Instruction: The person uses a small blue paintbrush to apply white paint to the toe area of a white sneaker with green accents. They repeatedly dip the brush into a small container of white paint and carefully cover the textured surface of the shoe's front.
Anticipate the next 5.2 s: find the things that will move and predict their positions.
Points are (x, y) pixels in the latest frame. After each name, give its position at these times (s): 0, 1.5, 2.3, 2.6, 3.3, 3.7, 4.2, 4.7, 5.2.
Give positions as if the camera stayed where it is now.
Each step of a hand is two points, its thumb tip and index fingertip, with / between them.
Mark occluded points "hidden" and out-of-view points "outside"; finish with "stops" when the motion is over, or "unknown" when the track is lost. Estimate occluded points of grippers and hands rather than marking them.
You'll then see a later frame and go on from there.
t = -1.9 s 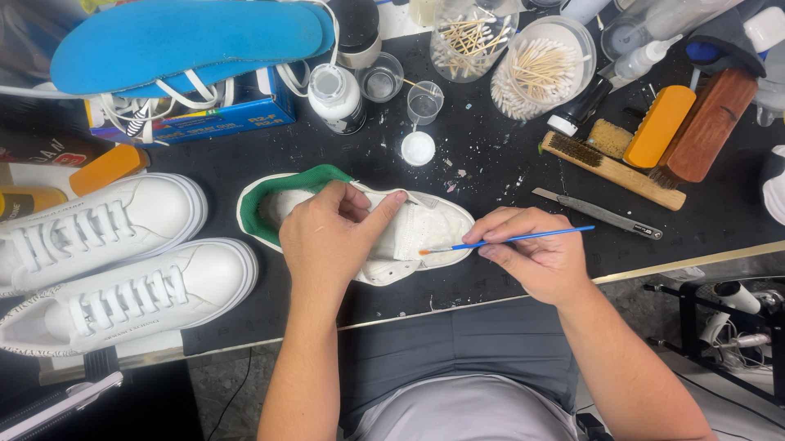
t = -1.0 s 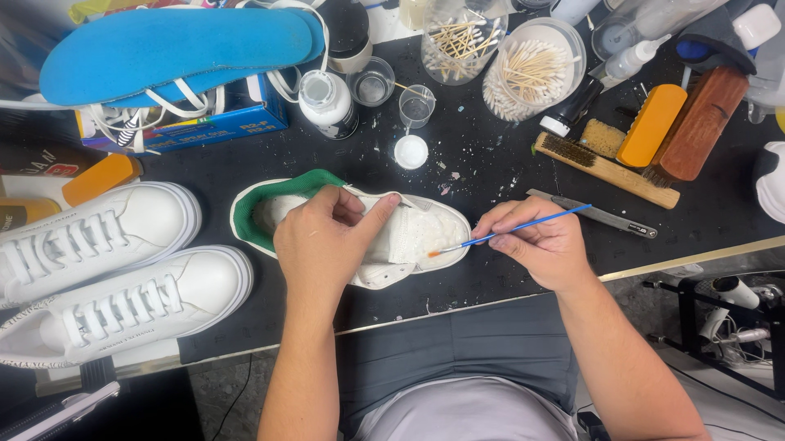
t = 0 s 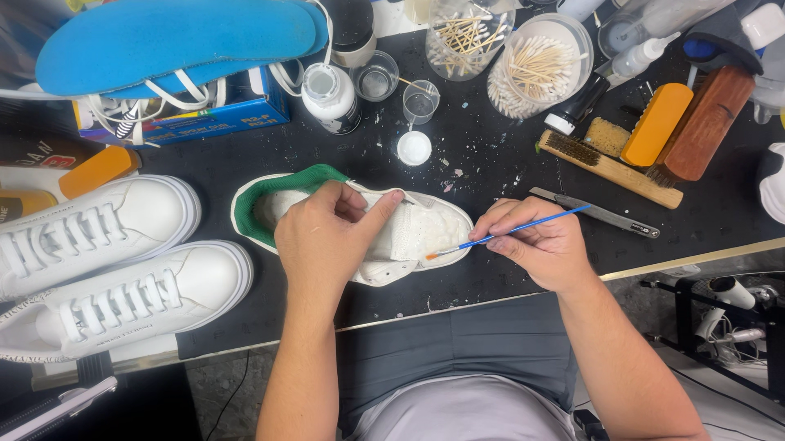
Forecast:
small blue paintbrush: (508, 232) (530, 219) (516, 206) (517, 210) (531, 208) (536, 209) (519, 205) (523, 202) (508, 199)
right hand: (493, 243)/(497, 233) (523, 228)/(528, 215) (513, 209)/(518, 200) (513, 212)/(520, 204) (528, 211)/(535, 202) (534, 212)/(539, 203) (518, 206)/(523, 199) (524, 203)/(527, 196) (510, 199)/(514, 193)

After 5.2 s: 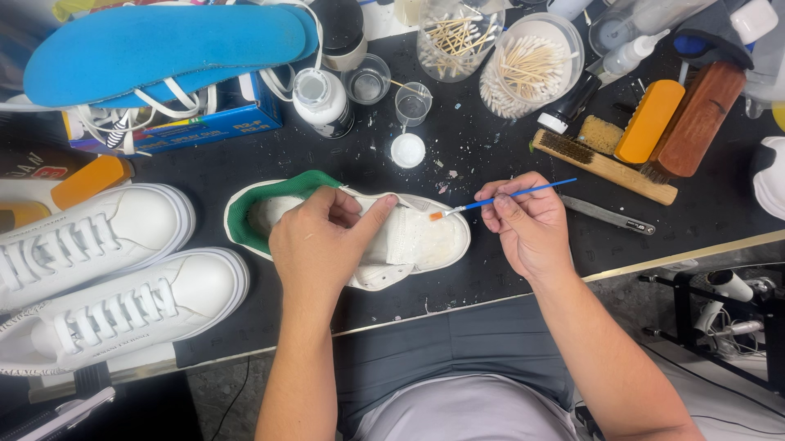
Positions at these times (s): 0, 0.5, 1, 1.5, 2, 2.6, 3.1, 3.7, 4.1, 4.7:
small blue paintbrush: (503, 198) (521, 155) (439, 141) (433, 140) (460, 124) (464, 120) (473, 125) (507, 204) stops
right hand: (504, 199)/(508, 192) (500, 155)/(512, 146) (419, 152)/(422, 140) (414, 153)/(422, 140) (443, 129)/(448, 122) (448, 121)/(454, 120) (461, 120)/(467, 121) (507, 210)/(508, 197) stops

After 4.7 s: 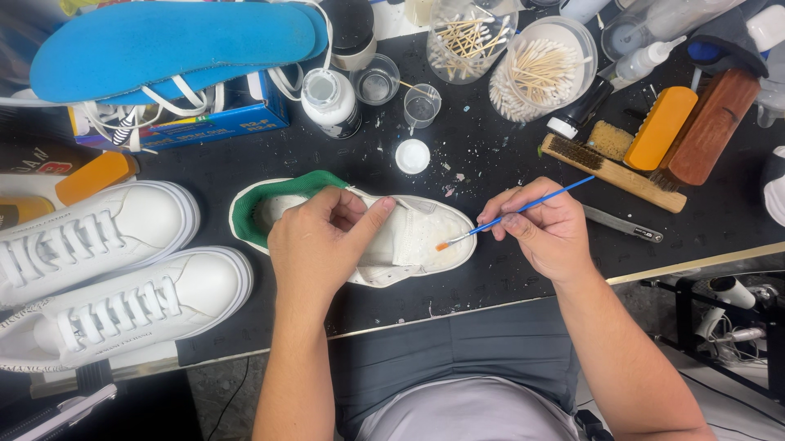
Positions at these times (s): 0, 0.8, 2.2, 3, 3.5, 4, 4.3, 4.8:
small blue paintbrush: (515, 212) (511, 198) (518, 154) (430, 162) (414, 149) (445, 122) (464, 121) (471, 137)
right hand: (509, 219)/(513, 208) (508, 200)/(511, 191) (494, 156)/(507, 145) (419, 171)/(416, 154) (414, 160)/(412, 143) (429, 136)/(435, 121) (445, 130)/(450, 126) (459, 133)/(460, 133)

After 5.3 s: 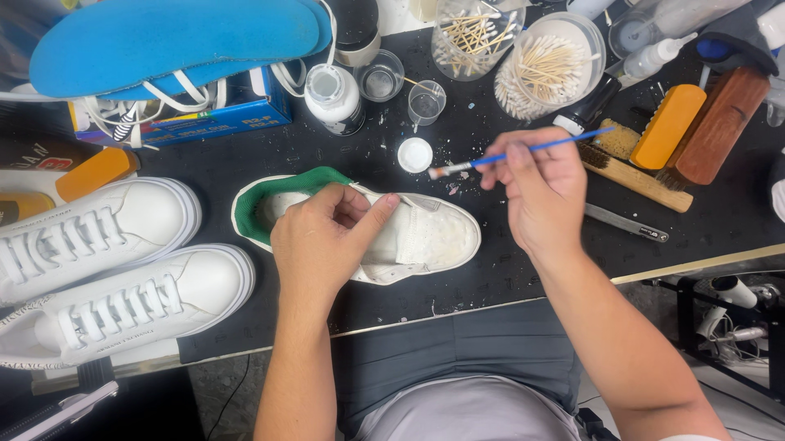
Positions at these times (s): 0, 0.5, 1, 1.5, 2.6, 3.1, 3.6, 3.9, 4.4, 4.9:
small blue paintbrush: (521, 151) (524, 236) (519, 240) (523, 231) (540, 237) (545, 226) (550, 224) (555, 230) (559, 224) (582, 219)
left hand: (395, 203)/(365, 214) (396, 202)/(366, 216) (398, 203)/(366, 216) (397, 203)/(366, 214) (396, 203)/(365, 215) (398, 202)/(367, 213) (397, 201)/(367, 213) (395, 203)/(367, 213) (390, 244)/(345, 259) (352, 174)/(327, 213)
right hand: (515, 150)/(518, 149) (510, 245)/(519, 231) (504, 250)/(511, 237) (508, 244)/(513, 229) (524, 249)/(531, 234) (533, 235)/(541, 224) (539, 231)/(547, 221) (547, 237)/(554, 225) (563, 227)/(567, 218) (586, 224)/(587, 215)

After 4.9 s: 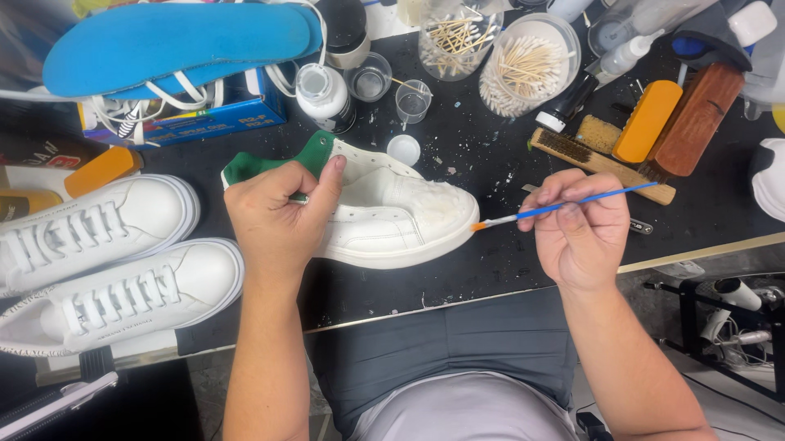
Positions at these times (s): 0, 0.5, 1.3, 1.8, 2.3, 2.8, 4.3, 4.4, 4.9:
small blue paintbrush: (564, 205) (542, 204) (548, 200) (559, 199) (486, 148) (433, 136) (472, 122) (467, 123) (462, 123)
white sneaker with green lining: (351, 208) (357, 197) (359, 195) (359, 195) (353, 244) (355, 243) (355, 243) (355, 243) (348, 243)
left hand: (339, 161)/(316, 199) (364, 146)/(338, 180) (366, 143)/(342, 177) (367, 145)/(343, 177) (370, 257)/(344, 280) (382, 167)/(376, 129) (382, 161)/(384, 130) (383, 179)/(368, 158) (352, 270)/(334, 267)
right hand: (568, 209)/(570, 200) (530, 208)/(541, 197) (534, 201)/(545, 191) (551, 198)/(563, 189) (464, 150)/(476, 142) (417, 141)/(428, 129) (456, 123)/(463, 120) stops

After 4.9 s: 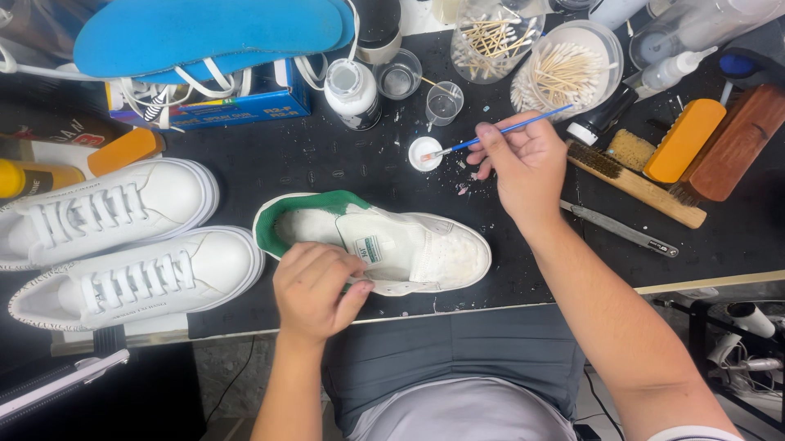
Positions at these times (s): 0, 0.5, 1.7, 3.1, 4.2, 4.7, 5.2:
small blue paintbrush: (495, 132) (589, 208) (568, 223) (572, 220) (571, 210) (573, 208) (597, 202)
white sneaker with green lining: (372, 246) (377, 216) (381, 205) (382, 204) (382, 203) (383, 204) (379, 232)
left hand: (375, 275)/(357, 270) (366, 170)/(349, 189) (374, 143)/(353, 166) (372, 142)/(353, 164) (375, 140)/(354, 163) (374, 143)/(353, 165) (374, 216)/(362, 232)
right hand: (485, 131)/(493, 131) (593, 203)/(599, 195) (562, 221)/(572, 212) (570, 218)/(577, 209) (575, 207)/(579, 199) (577, 205)/(581, 198) (601, 200)/(594, 204)

